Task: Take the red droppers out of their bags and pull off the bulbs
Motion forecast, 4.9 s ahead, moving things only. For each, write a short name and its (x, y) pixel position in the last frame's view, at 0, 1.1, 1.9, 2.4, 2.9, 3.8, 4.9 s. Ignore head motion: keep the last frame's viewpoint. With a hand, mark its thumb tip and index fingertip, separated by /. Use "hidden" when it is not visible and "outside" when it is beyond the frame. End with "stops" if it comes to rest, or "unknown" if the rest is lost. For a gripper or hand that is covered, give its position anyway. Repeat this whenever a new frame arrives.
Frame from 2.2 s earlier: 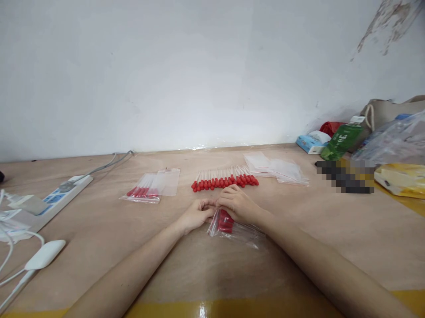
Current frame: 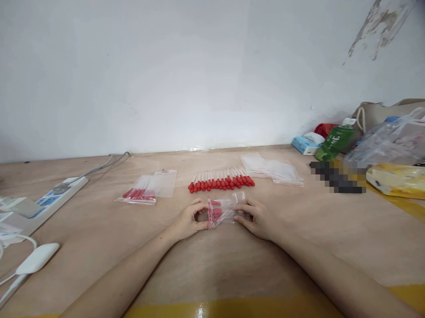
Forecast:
bunch of red-bulb droppers: hidden (212, 214) (164, 173) (185, 185) stops
left hand: (215, 224)/(217, 210) (212, 218)/(218, 216) (168, 174)/(167, 173) (190, 189)/(187, 184) (190, 193)/(188, 183) (216, 219)/(219, 203) (210, 216)/(213, 215)
right hand: (237, 217)/(233, 211) (238, 217)/(237, 214) (240, 219)/(237, 213) (240, 218)/(237, 213) (240, 219)/(237, 213) (243, 214)/(242, 212) (241, 220)/(234, 205)

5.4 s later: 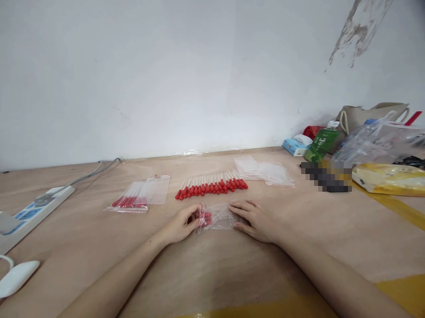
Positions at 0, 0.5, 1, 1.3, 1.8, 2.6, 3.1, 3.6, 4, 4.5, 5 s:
clear zip bag: (218, 217) (217, 217) (217, 217) (217, 216) (217, 217) (218, 217) (219, 219) (219, 220) (221, 223) (221, 224) (228, 228)
bunch of red-bulb droppers: (205, 216) (177, 198) (179, 187) (182, 189) (181, 192) (179, 193) (179, 193) hidden hidden hidden hidden
red-bulb dropper: hidden (208, 216) (208, 216) (208, 216) (208, 216) (208, 216) (167, 184) (182, 189) (181, 191) hidden hidden
left hand: (206, 219)/(206, 219) (171, 199)/(174, 193) (178, 188)/(180, 184) (183, 191)/(182, 186) (191, 195)/(187, 185) (202, 219)/(207, 217) (166, 185)/(165, 183) (183, 192)/(183, 189) (212, 221)/(219, 205) (208, 248)/(213, 214) (198, 220)/(204, 207)
right hand: (235, 226)/(227, 208) (236, 226)/(228, 209) (235, 226)/(228, 209) (235, 226)/(228, 209) (235, 226)/(228, 210) (235, 226)/(228, 209) (240, 233)/(230, 207) (241, 232)/(229, 209) (237, 231)/(228, 207) (236, 230)/(230, 206) (234, 220)/(241, 217)

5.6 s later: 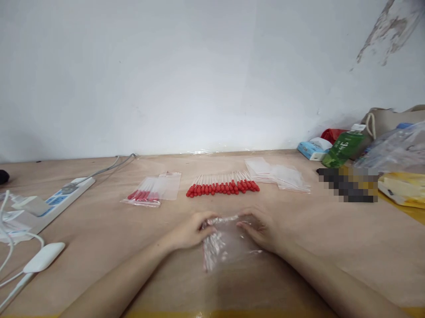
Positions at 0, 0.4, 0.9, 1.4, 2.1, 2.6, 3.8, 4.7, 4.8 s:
clear zip bag: (231, 242) (165, 184) (167, 188) stops
clear zip bag: (147, 192) (145, 191) (143, 190) (124, 176) (237, 227) (235, 227) (232, 232) (232, 221) (233, 219)
left hand: (214, 224)/(219, 211) (157, 187)/(154, 180) (148, 188)/(139, 194) (125, 173)/(121, 175) (225, 215)/(217, 206) (227, 223)/(217, 207) (221, 216)/(215, 206) (218, 220)/(220, 218) (220, 221)/(221, 219)
right hand: (242, 222)/(241, 218) (251, 212)/(247, 207) (249, 217)/(246, 212) (249, 216)/(245, 213) (240, 234)/(233, 213) (238, 227)/(231, 215) (225, 222)/(218, 223) (246, 232)/(244, 222) (246, 228)/(243, 219)

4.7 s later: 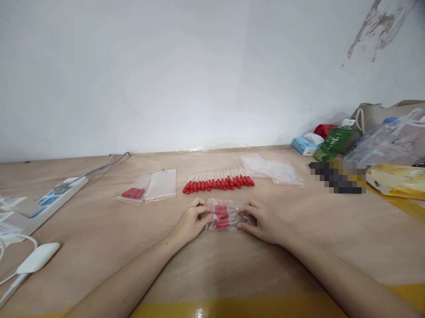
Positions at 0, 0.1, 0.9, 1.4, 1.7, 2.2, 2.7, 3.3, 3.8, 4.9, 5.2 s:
bunch of red-bulb droppers: hidden hidden (215, 213) (211, 210) (162, 174) (180, 184) (179, 189) (179, 190) (179, 190) (179, 190) hidden
bunch of red-bulb droppers: hidden hidden hidden hidden (223, 210) (223, 210) (223, 210) (223, 210) (222, 214) (204, 211) (165, 193)
left hand: (214, 215)/(216, 213) (216, 216)/(217, 214) (213, 219)/(220, 212) (212, 213)/(216, 210) (165, 177)/(166, 175) (181, 186)/(183, 183) (175, 193)/(177, 183) (218, 221)/(221, 206) (218, 219)/(221, 213) (205, 214)/(210, 209) (166, 193)/(169, 189)
right hand: (242, 226)/(239, 216) (241, 222)/(238, 213) (241, 216)/(240, 213) (241, 216)/(241, 213) (242, 216)/(240, 212) (242, 217)/(239, 212) (242, 218)/(240, 212) (243, 216)/(238, 210) stops

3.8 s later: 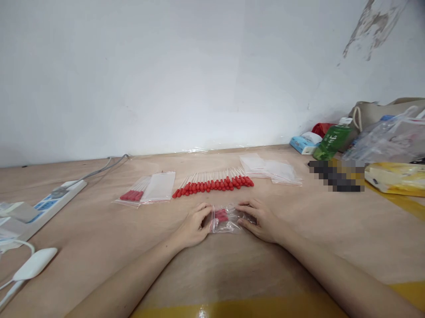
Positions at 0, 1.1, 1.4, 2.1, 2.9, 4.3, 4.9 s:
clear zip bag: (228, 219) (227, 218) (227, 218) (228, 218) (228, 218) (190, 188) (157, 187)
clear zip bag: (134, 192) (134, 192) (134, 192) (134, 192) (134, 192) (134, 192) (119, 177)
bunch of red-bulb droppers: (221, 216) (203, 212) (164, 195) (176, 189) (172, 191) hidden (174, 192)
left hand: (217, 220)/(220, 214) (204, 216)/(209, 211) (164, 196)/(168, 191) (175, 188)/(175, 183) (174, 193)/(175, 188) (181, 187)/(178, 190) unknown

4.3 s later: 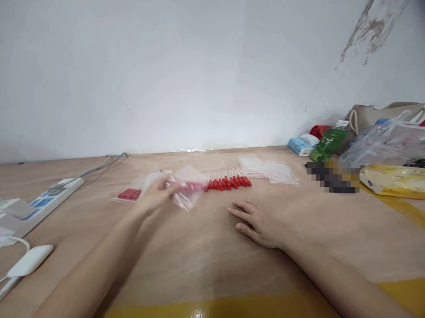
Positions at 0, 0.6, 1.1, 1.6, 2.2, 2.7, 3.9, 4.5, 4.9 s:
clear zip bag: (188, 187) (155, 186) stops
clear zip bag: (132, 190) (117, 175) (107, 165) (227, 227) (231, 215) (230, 218) (230, 225) (226, 218) (227, 218)
right hand: (239, 227)/(229, 210) (238, 227)/(229, 213) (237, 228)/(229, 213) (245, 208)/(243, 194) (245, 210)/(246, 196) (226, 208)/(216, 208) (217, 209)/(213, 212) (242, 235)/(242, 222) (243, 221)/(243, 216)

